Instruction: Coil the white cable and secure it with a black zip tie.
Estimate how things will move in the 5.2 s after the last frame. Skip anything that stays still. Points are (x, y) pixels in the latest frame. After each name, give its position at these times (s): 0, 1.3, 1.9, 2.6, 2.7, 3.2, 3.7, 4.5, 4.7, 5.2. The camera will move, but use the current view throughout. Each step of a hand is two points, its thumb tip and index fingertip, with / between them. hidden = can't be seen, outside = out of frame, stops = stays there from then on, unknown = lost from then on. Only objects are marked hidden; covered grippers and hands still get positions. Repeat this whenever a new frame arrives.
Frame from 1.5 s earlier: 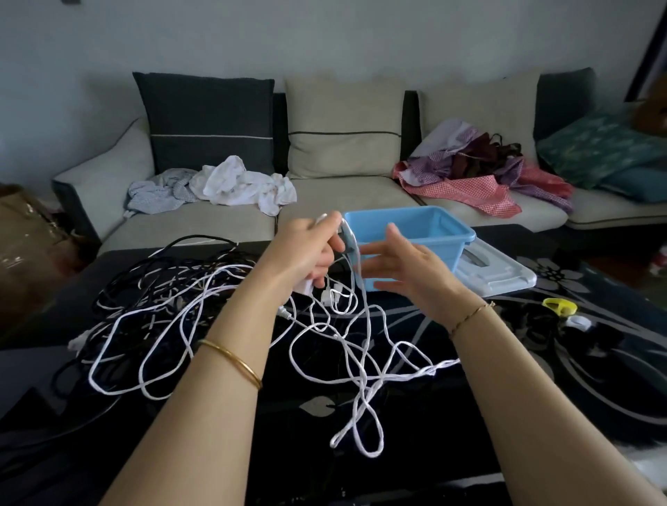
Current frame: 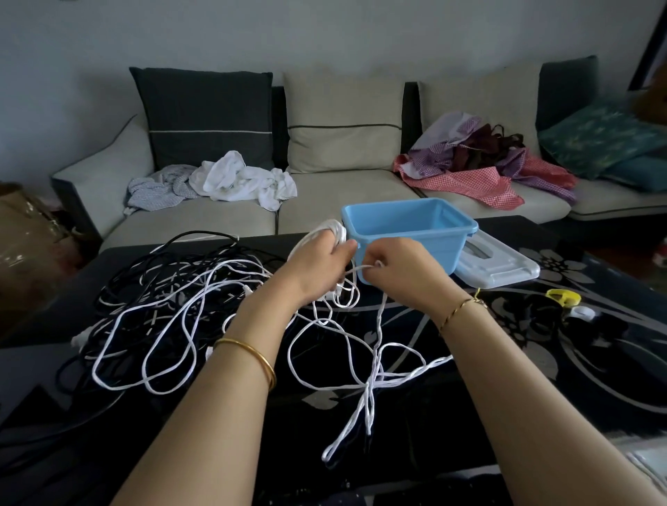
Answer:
white extension cable: (339, 245) (317, 238) (329, 250) (325, 252) (327, 252) (325, 252) (329, 242) (334, 260) (327, 260) (304, 267)
left hand: (354, 240)/(339, 256) (313, 238)/(318, 259) (345, 224)/(367, 279) (312, 209)/(332, 232) (314, 210)/(334, 234) (314, 213)/(332, 236) (334, 220)/(349, 249) (321, 212)/(337, 235) (306, 205)/(336, 221) (283, 205)/(307, 215)
right hand: (366, 268)/(369, 276) (358, 246)/(369, 227) (367, 235)/(375, 264) (353, 231)/(355, 241) (358, 225)/(357, 239) (336, 233)/(347, 246) (376, 229)/(373, 250) (350, 263)/(350, 282) (339, 263)/(337, 289) (316, 314)/(330, 327)

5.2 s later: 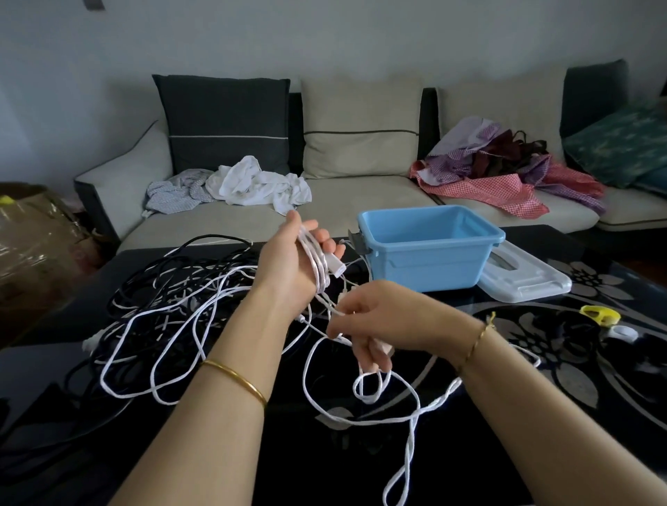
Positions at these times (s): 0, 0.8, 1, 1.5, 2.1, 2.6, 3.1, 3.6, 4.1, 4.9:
white extension cable: (321, 276) (360, 282) (343, 253) (302, 240) (339, 265) (283, 257) (299, 268) (363, 264) (335, 267) (298, 258)
left hand: (299, 210)/(325, 221) (390, 253)/(396, 299) (353, 225)/(378, 265) (274, 182)/(319, 199) (323, 203)/(357, 226) (241, 204)/(275, 201) (278, 205)/(293, 212) (401, 262)/(391, 294) (330, 212)/(353, 235) (250, 202)/(299, 193)
right hand: (333, 328)/(347, 342) (392, 256)/(386, 253) (388, 271)/(374, 263) (421, 324)/(413, 332) (358, 287)/(345, 296) (348, 342)/(319, 337) (380, 292)/(353, 307) (411, 233)/(400, 228) (393, 254)/(405, 258) (359, 313)/(341, 312)

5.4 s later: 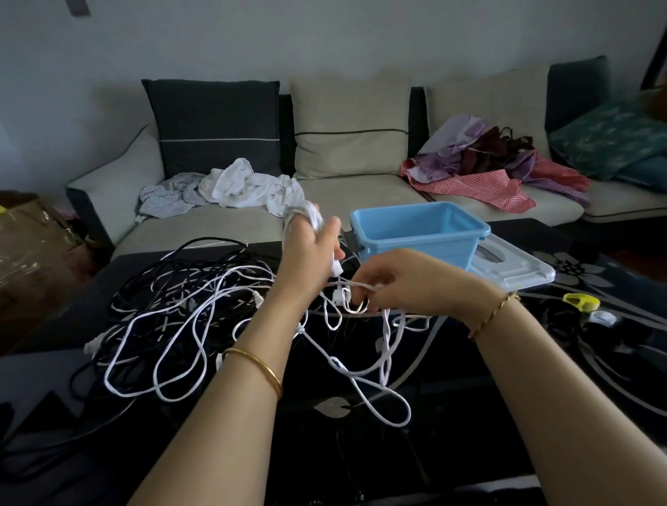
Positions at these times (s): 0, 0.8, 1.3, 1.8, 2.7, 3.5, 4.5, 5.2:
white extension cable: (318, 235) (300, 253) (310, 260) (336, 271) (318, 269) (345, 271) (322, 249) (320, 220)
left hand: (332, 217)/(338, 231) (303, 247)/(292, 246) (298, 254)/(297, 243) (339, 271)/(343, 287) (335, 220)/(348, 252) (336, 211)/(357, 229) (281, 191)/(326, 190) (347, 203)/(339, 214)
right hand: (371, 302)/(348, 302) (445, 280)/(425, 277) (426, 291)/(417, 286) (366, 262)/(363, 259) (428, 289)/(422, 281) (366, 247)/(366, 267) (346, 279)/(339, 295) (387, 293)/(368, 294)

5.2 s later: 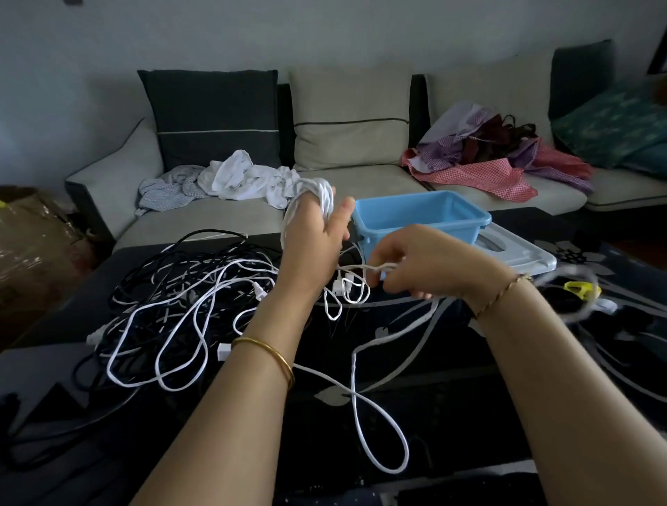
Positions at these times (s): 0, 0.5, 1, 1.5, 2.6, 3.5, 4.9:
white extension cable: (318, 209) (348, 239) (330, 235) (301, 235) (309, 235) (336, 271) (335, 267)
left hand: (345, 191)/(338, 203) (371, 264)/(364, 259) (338, 245)/(332, 244) (305, 233)/(296, 226) (313, 231)/(306, 225) (351, 220)/(357, 254) (351, 213)/(362, 248)
right hand: (385, 281)/(367, 283) (373, 257)/(371, 254) (362, 247)/(358, 242) (400, 248)/(412, 253) (370, 233)/(353, 233) (411, 230)/(399, 240) (370, 242)/(369, 237)

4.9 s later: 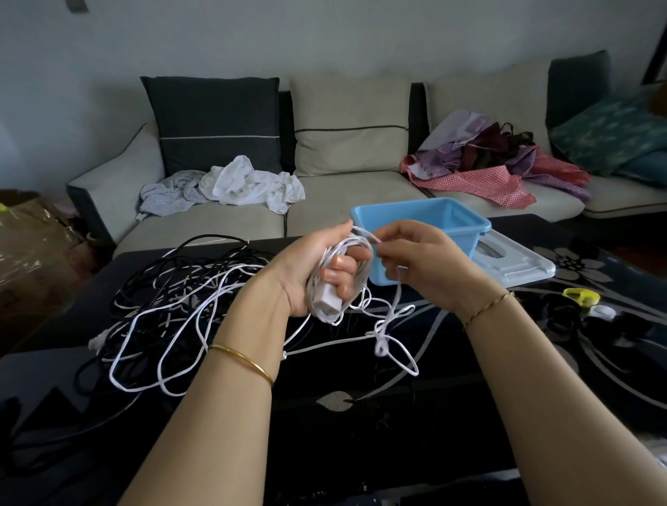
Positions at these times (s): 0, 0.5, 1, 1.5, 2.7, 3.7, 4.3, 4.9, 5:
white extension cable: (339, 273) (324, 255) (289, 238) (315, 221) (314, 263) (315, 259) (336, 267) (316, 231) (290, 230)
left hand: (354, 220)/(365, 255) (299, 184)/(332, 204) (247, 183)/(280, 192) (346, 205)/(336, 243) (323, 224)/(324, 236) (313, 202)/(307, 216) (348, 206)/(346, 226) (298, 176)/(314, 182) (258, 174)/(281, 175)
right hand: (373, 248)/(372, 244) (355, 250)/(343, 256) (333, 295)/(340, 297) (381, 256)/(367, 257) (407, 237)/(401, 242) (379, 252)/(373, 267) (364, 237)/(353, 245) (386, 238)/(379, 259) (383, 272)/(385, 280)

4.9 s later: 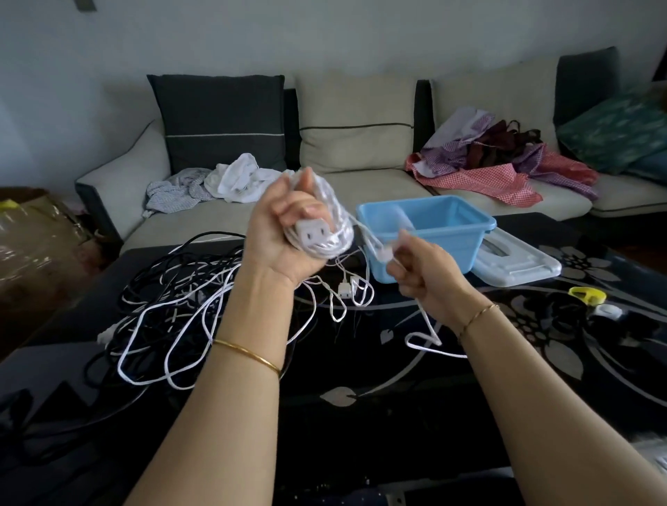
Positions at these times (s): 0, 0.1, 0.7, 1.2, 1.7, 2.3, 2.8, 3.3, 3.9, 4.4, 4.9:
white extension cable: (321, 227) (295, 227) (333, 258) (340, 260) (318, 236) (350, 265) (352, 262) (324, 245) (303, 238) (339, 247) (369, 278)
left hand: (303, 173)/(320, 179) (263, 171)/(287, 172) (344, 202)/(358, 226) (348, 198)/(354, 222) (295, 185)/(320, 193) (398, 242)/(379, 259) (368, 205)/(383, 242) (287, 179)/(332, 195) (244, 199)/(284, 206) (348, 208)/(357, 229) (396, 227)/(396, 257)
right hand: (391, 236)/(383, 256) (387, 269)/(389, 277) (429, 244)/(420, 201) (372, 240)/(365, 248) (359, 306)/(349, 315) (410, 220)/(396, 203) (381, 239)/(399, 274) (359, 302)/(358, 312) (387, 336)/(375, 346) (363, 253)/(368, 264) (398, 214)/(395, 220)

